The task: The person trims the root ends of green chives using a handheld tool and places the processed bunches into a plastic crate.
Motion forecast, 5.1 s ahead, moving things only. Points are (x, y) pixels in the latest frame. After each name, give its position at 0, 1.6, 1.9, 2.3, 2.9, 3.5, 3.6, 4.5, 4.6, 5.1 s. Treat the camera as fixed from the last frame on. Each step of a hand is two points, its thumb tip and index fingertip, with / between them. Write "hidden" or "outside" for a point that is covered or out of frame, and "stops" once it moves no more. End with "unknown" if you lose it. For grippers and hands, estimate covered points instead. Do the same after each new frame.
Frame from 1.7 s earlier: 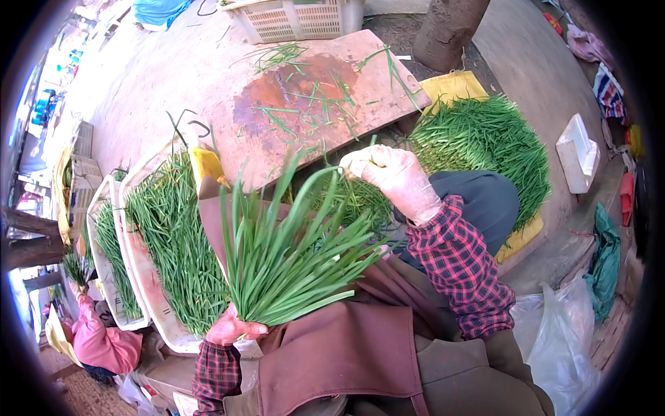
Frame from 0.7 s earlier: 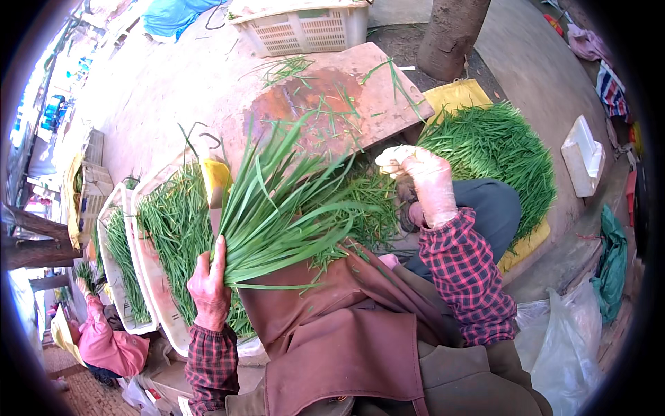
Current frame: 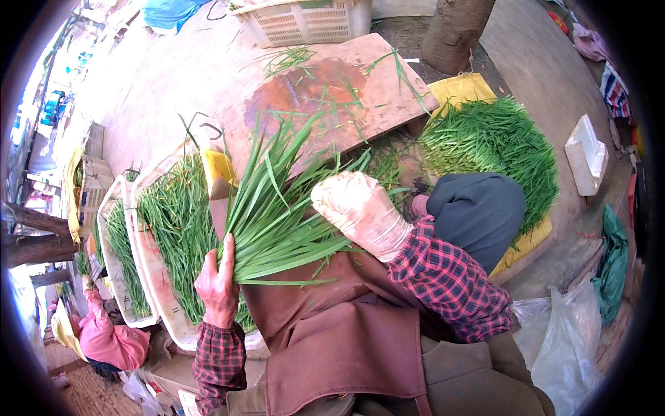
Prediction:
bunch of green chives: (275, 220) (279, 228) (265, 228) (255, 244) (271, 242) (249, 222) (242, 214) (271, 192) (278, 195) (286, 208)
left hand: (224, 265)/(228, 235) (227, 268)/(235, 241) (221, 272)/(221, 242) (221, 279)/(206, 263) (224, 271)/(227, 256) (215, 269)/(200, 247) (214, 270)/(200, 248) (205, 244)/(204, 212) (214, 241)/(213, 212) (224, 245)/(226, 219)
right hand: (319, 207)/(315, 194) (339, 197)/(342, 197) (316, 250)/(316, 244) (363, 193)/(359, 185) (300, 214)/(289, 202) (369, 164)/(367, 161) (370, 172)/(366, 164) (385, 158)/(382, 141) (359, 173)/(351, 152) (323, 182)/(327, 189)

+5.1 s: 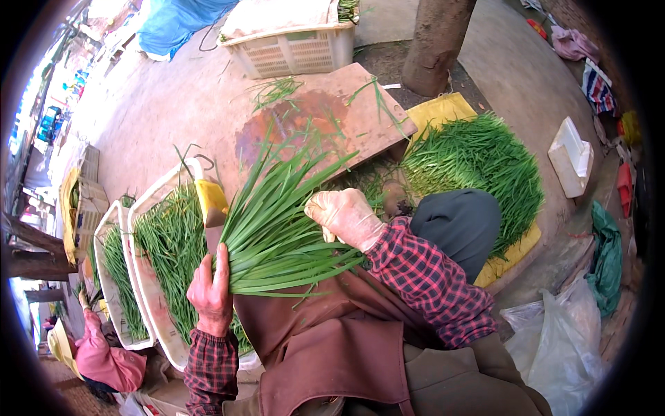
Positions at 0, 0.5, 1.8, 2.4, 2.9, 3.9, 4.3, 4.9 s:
bunch of green chives: (275, 234) (254, 228) (258, 229) (268, 246) (280, 255) (272, 268) (272, 269) (279, 267)
left hand: (220, 268)/(221, 244) (206, 267)/(196, 245) (256, 296)/(252, 294) (270, 314)/(264, 307) (278, 323)/(272, 317) (276, 336)/(270, 322) (276, 337)/(270, 324) (278, 336)/(274, 329)
right hand: (308, 210)/(311, 215) (368, 180)/(360, 176) (369, 199)/(361, 197) (330, 224)/(333, 222) (363, 190)/(357, 193) (310, 229)/(299, 219) (301, 232)/(294, 224) (348, 191)/(343, 184)

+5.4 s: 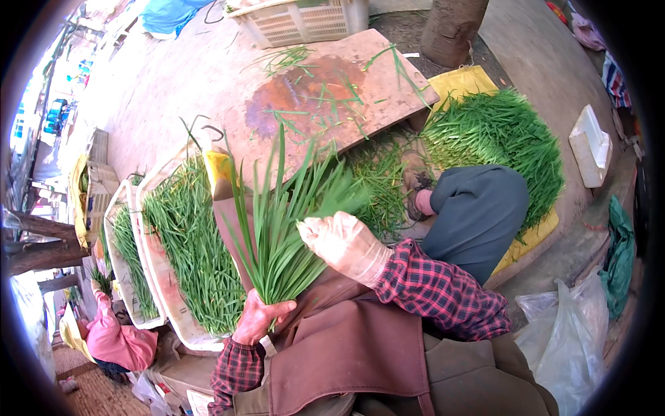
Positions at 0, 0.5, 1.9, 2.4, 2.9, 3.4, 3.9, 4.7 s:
bunch of green chives: (286, 237) (290, 237) (346, 153) (471, 85) (523, 140) (517, 143) (513, 148) hidden
left hand: (295, 305)/(290, 301) (292, 301)/(288, 294) (254, 211)/(266, 178) (337, 109)/(360, 59) (289, 194)/(295, 165) (284, 189)/(287, 173) (280, 185)/(287, 173) (210, 263)/(201, 252)
right hand: (316, 237)/(304, 224) (341, 222)/(331, 209) (288, 183)/(278, 142) (443, 70)/(445, 63) (528, 120)/(527, 127) (519, 126)/(536, 135) (510, 130)/(522, 128) (495, 114)/(496, 105)

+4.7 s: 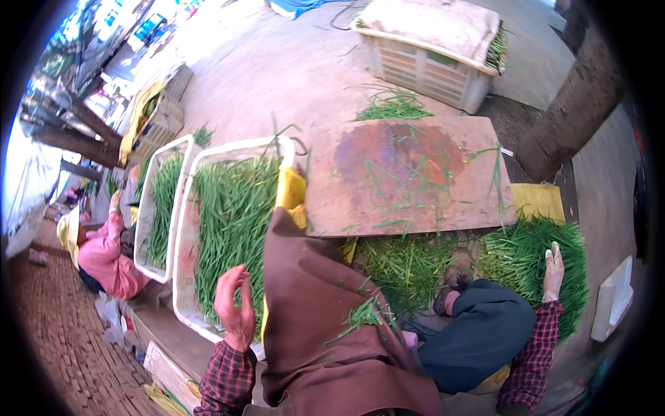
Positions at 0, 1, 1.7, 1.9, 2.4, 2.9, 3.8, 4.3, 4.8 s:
bunch of green chives: hidden (215, 212) (209, 208) (196, 209) (282, 190) (382, 194) (381, 187) (381, 188) (391, 188)
left hand: (245, 281)/(242, 268) (222, 208)/(203, 203) (213, 212)/(210, 201) (200, 222)/(194, 203) (263, 194)/(275, 167) (348, 177)/(379, 162) (383, 233)/(377, 223) (384, 230)/(384, 217) (354, 206)/(354, 203)
right hand: (550, 252)/(555, 243) (515, 245)/(514, 251) (509, 260)/(509, 263) (470, 239)/(469, 233) (351, 162)/(325, 175) (409, 239)/(404, 236) (395, 245)/(392, 241) (392, 246)/(391, 247) (417, 237)/(414, 232)

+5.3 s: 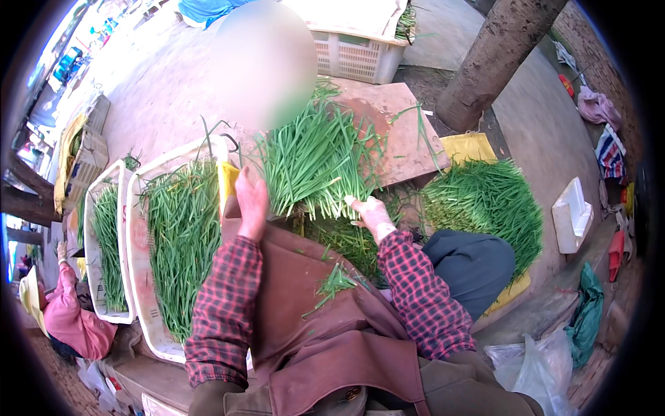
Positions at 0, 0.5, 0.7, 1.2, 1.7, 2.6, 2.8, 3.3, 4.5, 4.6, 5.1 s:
bunch of green chives: (327, 166) (352, 168) (359, 171) (359, 168) (353, 166) (400, 132) (430, 106) (354, 171) (390, 109) (380, 101) (378, 105)
left hand: (258, 180)/(243, 164) (319, 212)/(316, 206) (315, 206)/(311, 202) (339, 208)/(336, 214) (335, 217)/(338, 213) (312, 178)/(315, 184) (311, 171)/(315, 173) (378, 214)/(372, 207) (381, 200)/(353, 134) (373, 164)/(348, 101) (391, 133)/(372, 94)
right hand: (347, 197)/(354, 204) (353, 199)/(356, 198) (364, 201)/(367, 201) (362, 192)/(355, 198) (339, 200)/(336, 203) (422, 157)/(416, 158) (445, 157)/(436, 157) (354, 231)/(363, 230) (370, 153)/(371, 141) (362, 149)/(365, 134) (365, 144)/(366, 142)

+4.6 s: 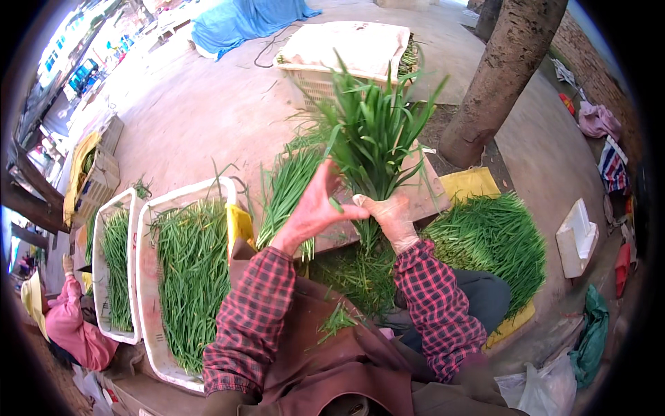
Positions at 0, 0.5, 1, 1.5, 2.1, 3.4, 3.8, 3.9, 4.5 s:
bunch of green chives: (376, 151) (376, 152) (366, 148) (294, 209) (301, 242) (298, 243) (283, 239) (288, 240) (274, 256)
left hand: (367, 217)/(344, 153) (387, 182)/(370, 143) (373, 172)/(364, 158) (261, 176)/(265, 178) (275, 216)/(282, 219) (253, 232)/(251, 222) (244, 225)/(245, 217) (254, 229)/(249, 219) (249, 235)/(255, 235)
right hand: (359, 199)/(362, 184) (364, 189)/(365, 186) (359, 202)/(364, 178) (358, 240)/(353, 232) (375, 245)/(368, 245) (378, 244)/(374, 250) (359, 246)/(368, 239) (348, 241)/(357, 237) (362, 245)/(379, 221)

